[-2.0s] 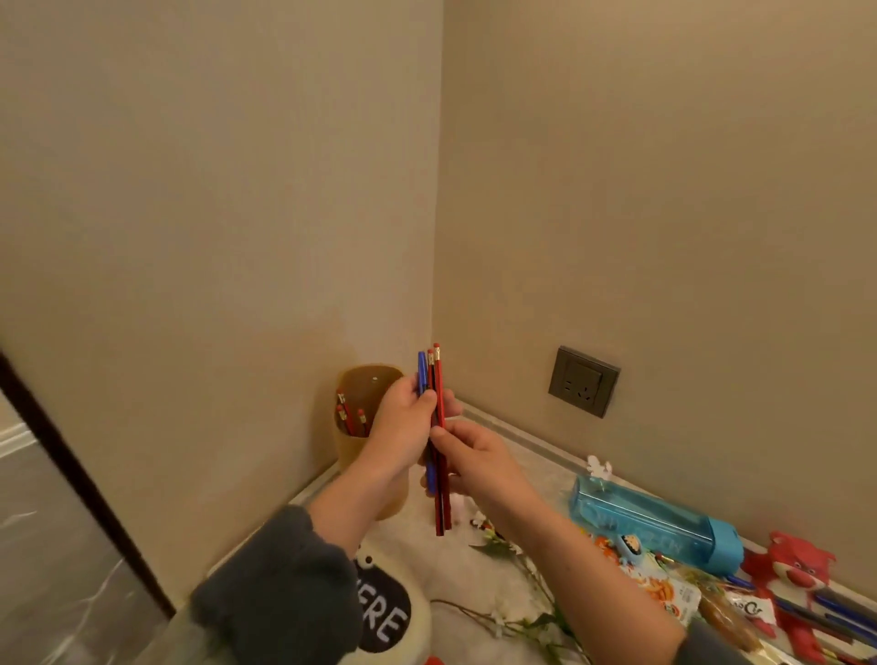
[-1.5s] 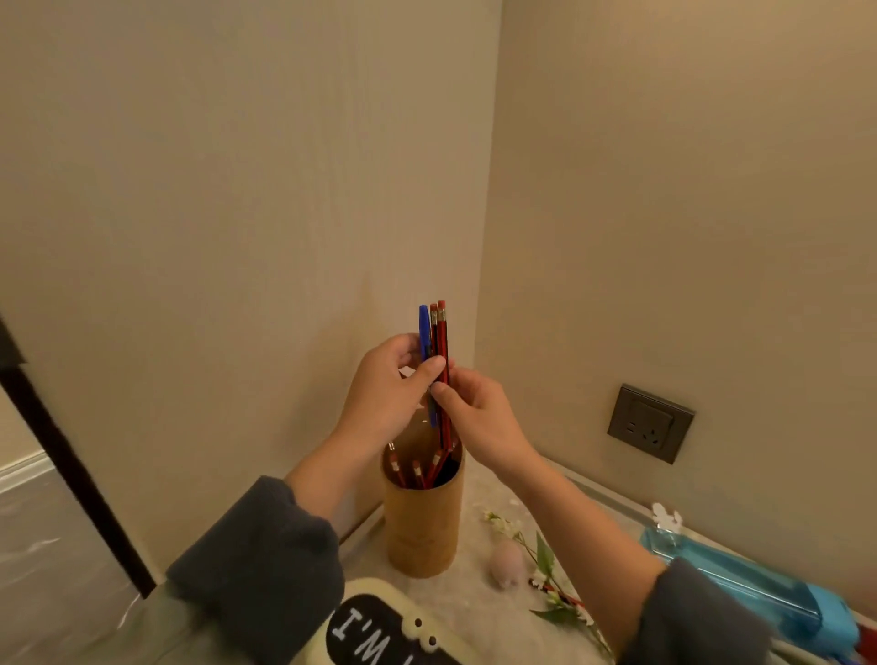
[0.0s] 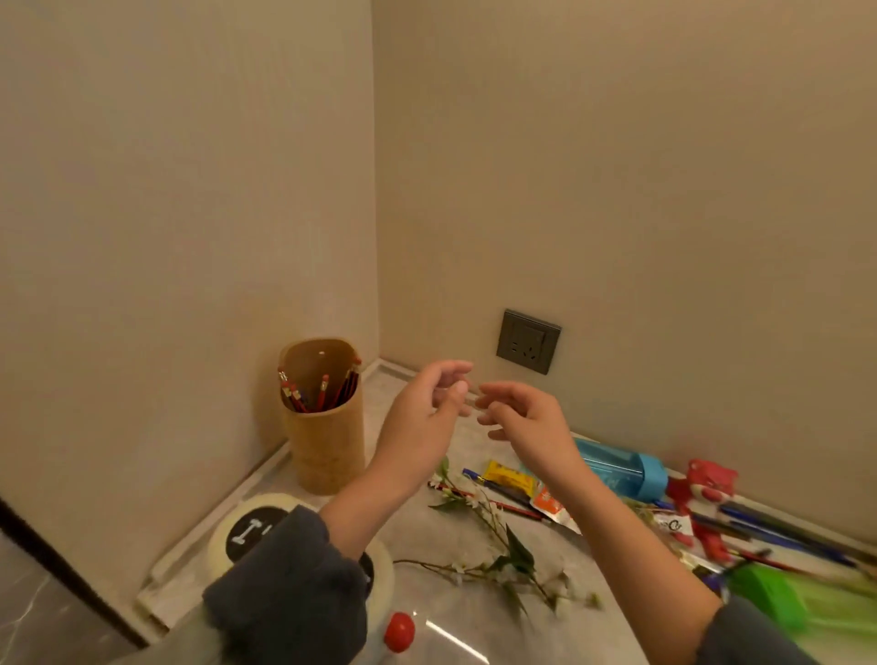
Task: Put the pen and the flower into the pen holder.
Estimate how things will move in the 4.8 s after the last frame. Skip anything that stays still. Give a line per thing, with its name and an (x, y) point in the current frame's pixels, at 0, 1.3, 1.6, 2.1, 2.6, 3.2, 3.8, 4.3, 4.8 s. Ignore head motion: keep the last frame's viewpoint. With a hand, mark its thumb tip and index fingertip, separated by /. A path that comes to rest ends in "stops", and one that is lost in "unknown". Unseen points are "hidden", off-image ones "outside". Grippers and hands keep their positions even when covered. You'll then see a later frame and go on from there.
red pencil and blue pen bunch: (496, 499) (510, 479) (550, 471) (665, 578) (767, 591) (719, 654) (707, 643) (547, 507) (348, 350)
blue ballpoint pen: hidden outside outside outside outside outside outside (562, 507) (365, 351)
left hand: (460, 381)/(470, 360) (491, 495)/(487, 482) (516, 476)/(520, 431) (606, 536)/(616, 542) (728, 572)/(735, 562) (704, 633)/(722, 645) (691, 601)/(709, 617) (532, 484)/(548, 486) (360, 343)/(371, 333)
right hand: (495, 405)/(477, 388) (516, 500)/(516, 496) (557, 493)/(547, 500) (635, 545)/(620, 552) (747, 578)/(728, 562) (756, 640)/(733, 636) (735, 610)/(733, 609) (542, 466)/(537, 455) (362, 336)/(351, 329)

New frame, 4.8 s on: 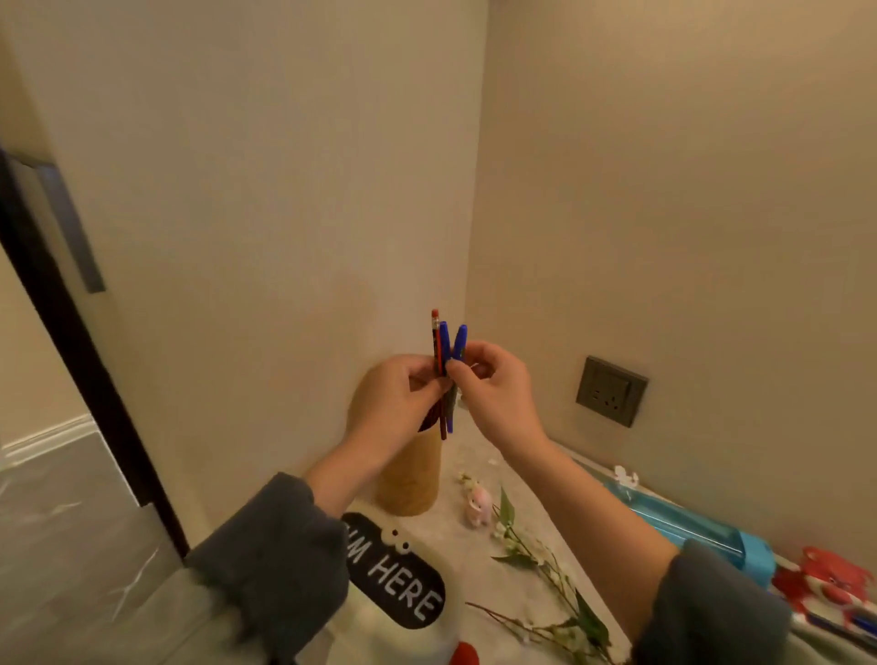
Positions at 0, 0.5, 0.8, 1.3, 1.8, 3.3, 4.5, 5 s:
red pencil and blue pen bunch: (441, 374) (418, 395) (408, 409) hidden hidden hidden hidden hidden
blue ballpoint pen: (455, 377) (428, 392) hidden hidden hidden hidden hidden hidden
red-black pencil and blue pen pair: (824, 626) (824, 626) (824, 626) (824, 626) hidden (766, 581) (479, 405) (411, 382)
left hand: (449, 371)/(459, 363) (423, 400)/(418, 396) (422, 410)/(419, 381) (591, 440)/(615, 433) (812, 628)/(846, 632) (762, 605)/(782, 621) (480, 366)/(479, 352) (418, 361)/(414, 347)
right hand: (451, 364)/(443, 357) (427, 398)/(418, 394) (435, 425)/(423, 403) (615, 477)/(599, 457) (851, 660)/(827, 625) (794, 598)/(791, 601) (477, 430)/(461, 429) (422, 395)/(402, 400)

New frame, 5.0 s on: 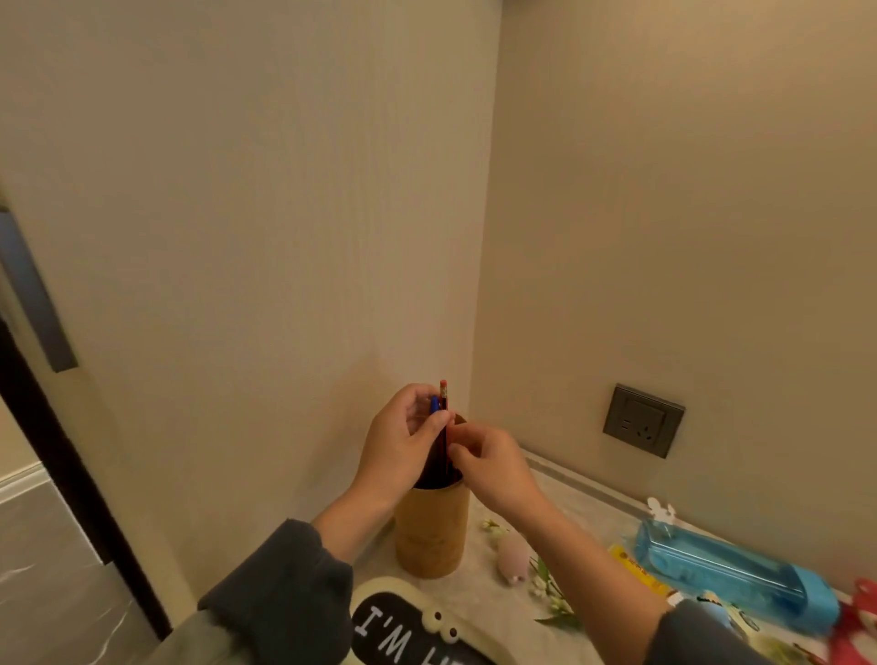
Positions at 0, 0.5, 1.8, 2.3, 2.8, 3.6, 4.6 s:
red-black pencil and blue pen pair: (441, 432) (460, 452) hidden hidden hidden hidden hidden
blue pen and red pencil pair: outside outside outside outside outside outside (470, 400)
left hand: (451, 410)/(446, 394) (461, 459)/(454, 424) outside outside outside outside/(864, 542) (456, 368)/(456, 345)
right hand: (455, 446)/(432, 453) (487, 463)/(475, 434) outside outside outside outside (483, 361)/(475, 344)

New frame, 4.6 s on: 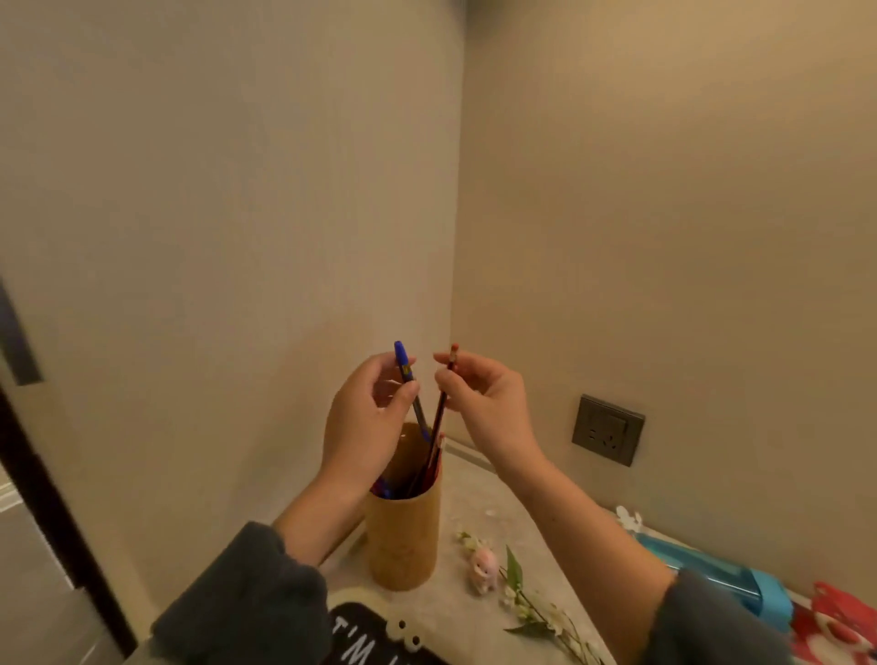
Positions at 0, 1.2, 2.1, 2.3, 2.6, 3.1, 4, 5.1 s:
pair of blue ballpoint pens: outside outside outside outside outside outside outside (573, 492)
left hand: (416, 379)/(416, 357) (477, 429)/(489, 387) outside outside outside outside outside (584, 444)/(588, 439)
right hand: (442, 372)/(435, 356) (497, 453)/(498, 416) outside outside outside outside outside (581, 466)/(558, 451)

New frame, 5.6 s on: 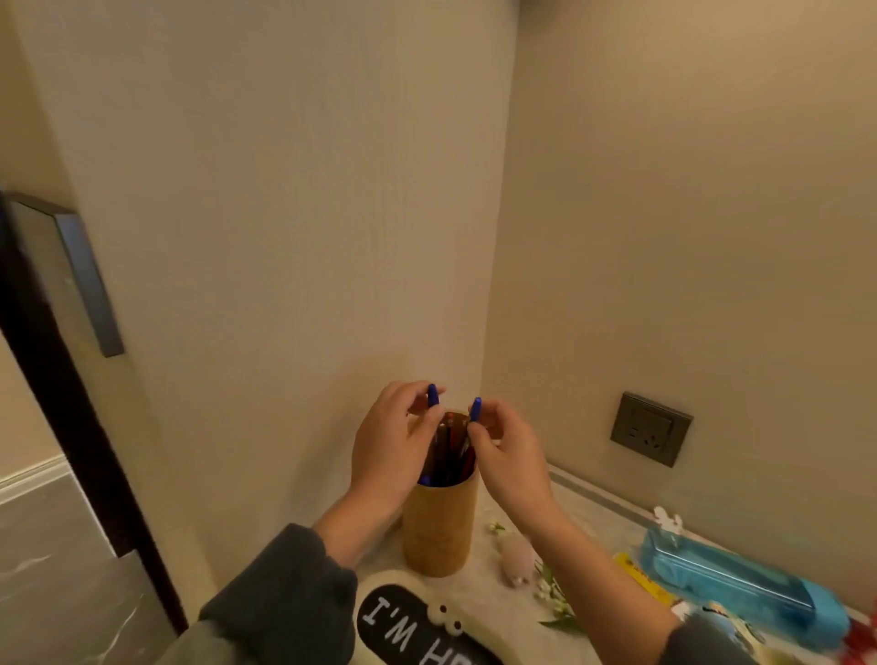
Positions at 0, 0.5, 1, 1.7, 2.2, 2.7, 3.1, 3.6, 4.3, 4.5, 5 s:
pair of blue ballpoint pens: (452, 429) (437, 446) (423, 462) (423, 462) (423, 462) (423, 462) (423, 462) hidden hidden hidden hidden
white flower sprig: outside outside outside outside (736, 640) (576, 568) (567, 534) (448, 371) (421, 365) (417, 372) (417, 393)
white flower sprig: (552, 592) (552, 592) (552, 592) (552, 592) (552, 592) (582, 618) (594, 584) (531, 386) (469, 362) (473, 373) (452, 389)
left hand: (441, 403)/(443, 385) (451, 441)/(450, 417) (587, 564)/(592, 523) outside (626, 641)/outside (582, 587)/(603, 603) (562, 547)/(586, 550) (462, 391)/(457, 377) (427, 392)/(430, 379) (423, 401)/(425, 393) (437, 440)/(401, 408)
right hand: (473, 420)/(466, 407) (485, 452)/(483, 435) (590, 587)/(579, 570) outside (727, 624)/(703, 641) (594, 640)/(590, 597) (598, 598)/(603, 589) (523, 407)/(518, 391) (458, 401)/(453, 394) (455, 416)/(455, 413) (451, 446)/(473, 405)

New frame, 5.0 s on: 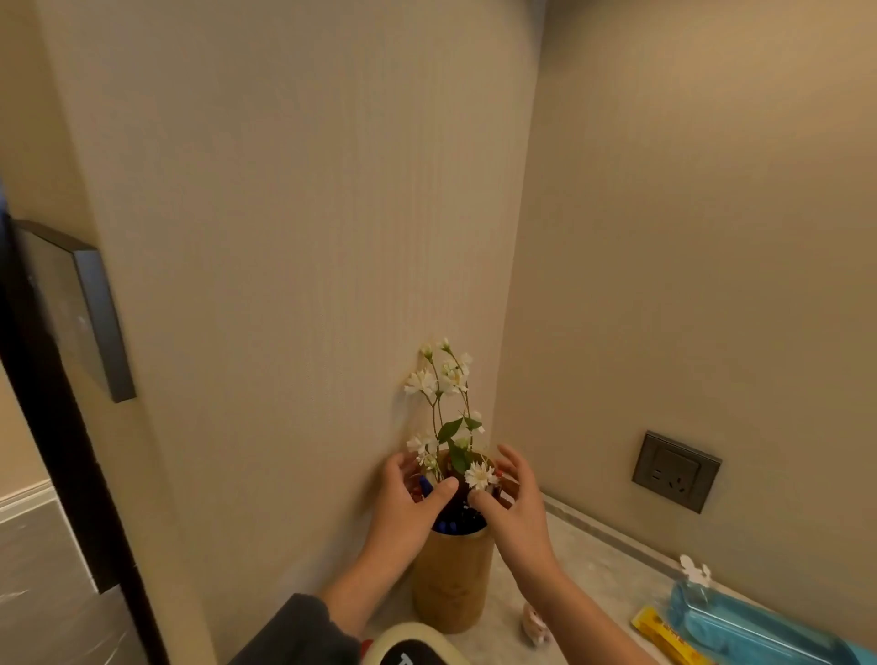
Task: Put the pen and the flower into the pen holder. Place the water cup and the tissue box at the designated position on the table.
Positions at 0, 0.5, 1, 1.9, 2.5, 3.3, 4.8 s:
white flower sprig: (430, 428) (492, 378) (492, 378) (492, 378) (492, 378) hidden hidden
white flower sprig: (467, 425) (524, 377) (524, 377) (524, 377) (524, 377) hidden hidden
bamboo pen holder: (452, 555) (458, 555) (502, 482) (505, 469) (498, 470) (498, 470) hidden
left hand: (455, 482)/(416, 446) (465, 540)/(430, 486) (504, 468)/(487, 430) (506, 461)/(484, 427) (604, 500)/(598, 467) outside outside
right hand: (470, 489)/(492, 444) (443, 573)/(480, 487) (483, 483)/(529, 427) (497, 494)/(531, 451) (629, 537)/(647, 509) outside outside

